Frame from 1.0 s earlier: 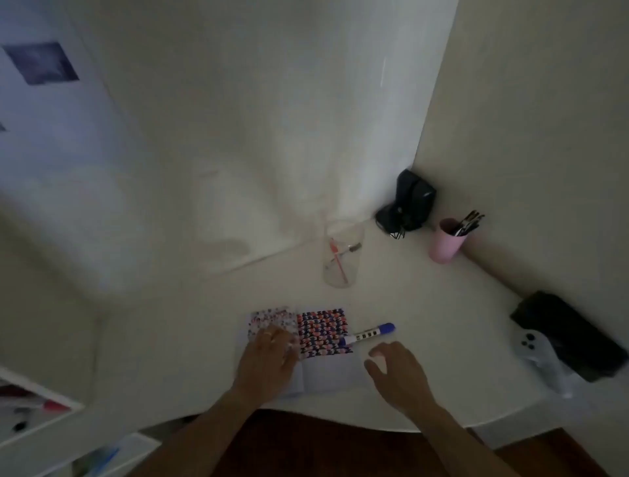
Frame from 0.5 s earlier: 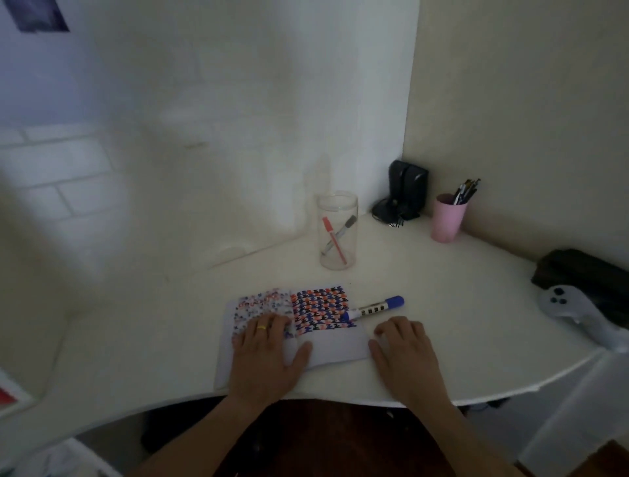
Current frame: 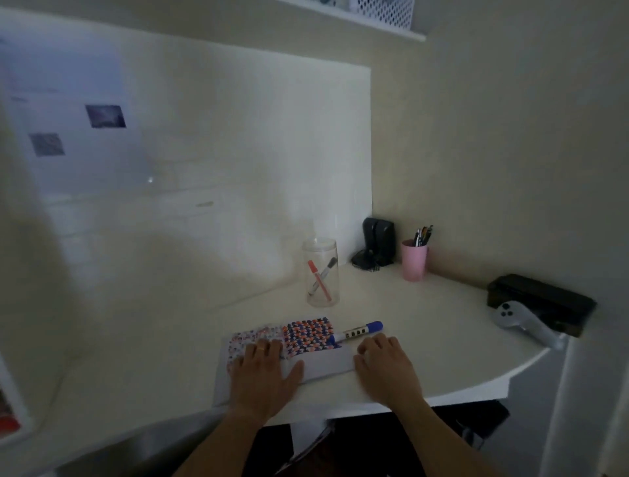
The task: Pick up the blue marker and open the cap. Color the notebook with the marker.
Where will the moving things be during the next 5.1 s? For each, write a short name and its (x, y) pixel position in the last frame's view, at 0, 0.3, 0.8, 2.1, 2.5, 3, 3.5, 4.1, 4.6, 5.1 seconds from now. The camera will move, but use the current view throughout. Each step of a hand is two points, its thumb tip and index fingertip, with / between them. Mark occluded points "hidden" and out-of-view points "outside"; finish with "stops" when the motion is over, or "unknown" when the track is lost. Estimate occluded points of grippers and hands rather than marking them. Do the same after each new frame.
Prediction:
blue marker with white barrel: (355, 332) (355, 332) (347, 329) (347, 280) (329, 288) (327, 331) (323, 335) (324, 334) (320, 337) (331, 327)
blue marker cap: (374, 327) (374, 327) hidden (275, 312) (296, 337) (299, 341) stops
left hand: (300, 370)/(278, 366) (302, 366)/(283, 353) (289, 343)/(290, 335) (275, 296)/(269, 316) (294, 329)/(296, 327) (292, 339)/(297, 334) stops
right hand: (363, 353)/(364, 361) (359, 351)/(362, 340) (352, 324)/(343, 320) (331, 279)/(327, 284) (309, 294)/(311, 301) (302, 341)/(301, 339) (298, 345)/(299, 343) (299, 345)/(300, 342) (295, 348)/(294, 345) (306, 337)/(306, 338)

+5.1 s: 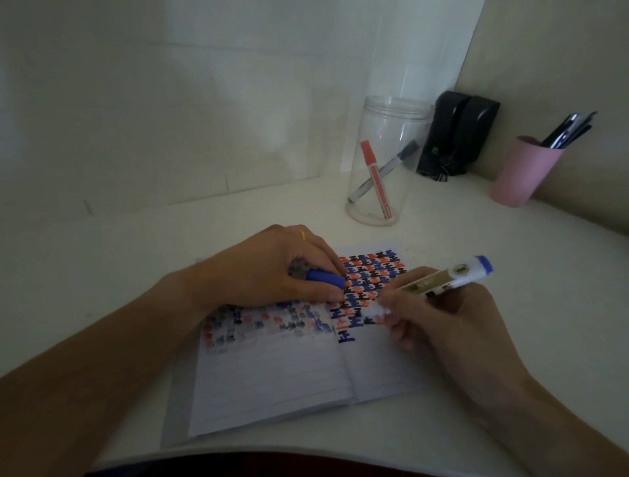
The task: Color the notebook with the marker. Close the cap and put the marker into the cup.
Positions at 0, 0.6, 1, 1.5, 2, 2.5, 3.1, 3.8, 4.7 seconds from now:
blue marker with white barrel: (432, 284) (415, 207) (409, 210) (387, 206) (379, 213) (374, 222) (428, 183) (402, 144) (390, 167)
blue marker cap: (326, 278) (326, 266) (308, 202) (311, 208) (330, 220) (348, 244) (434, 230) (391, 177) hidden
left hand: (342, 295)/(348, 281) (345, 267)/(344, 271) (309, 207)/(316, 219) (317, 217)/(319, 193) (334, 219)/(335, 221) (353, 217)/(331, 251) (311, 195)/(303, 226) (304, 196)/(296, 218) (325, 213)/(320, 219)
right hand: (383, 301)/(383, 303) (398, 207)/(389, 202) (400, 205)/(392, 205) (394, 207)/(379, 201) (390, 213)/(375, 214) (384, 208)/(373, 198) (424, 136)/(413, 116) (411, 90)/(411, 94) (414, 166)/(407, 158)

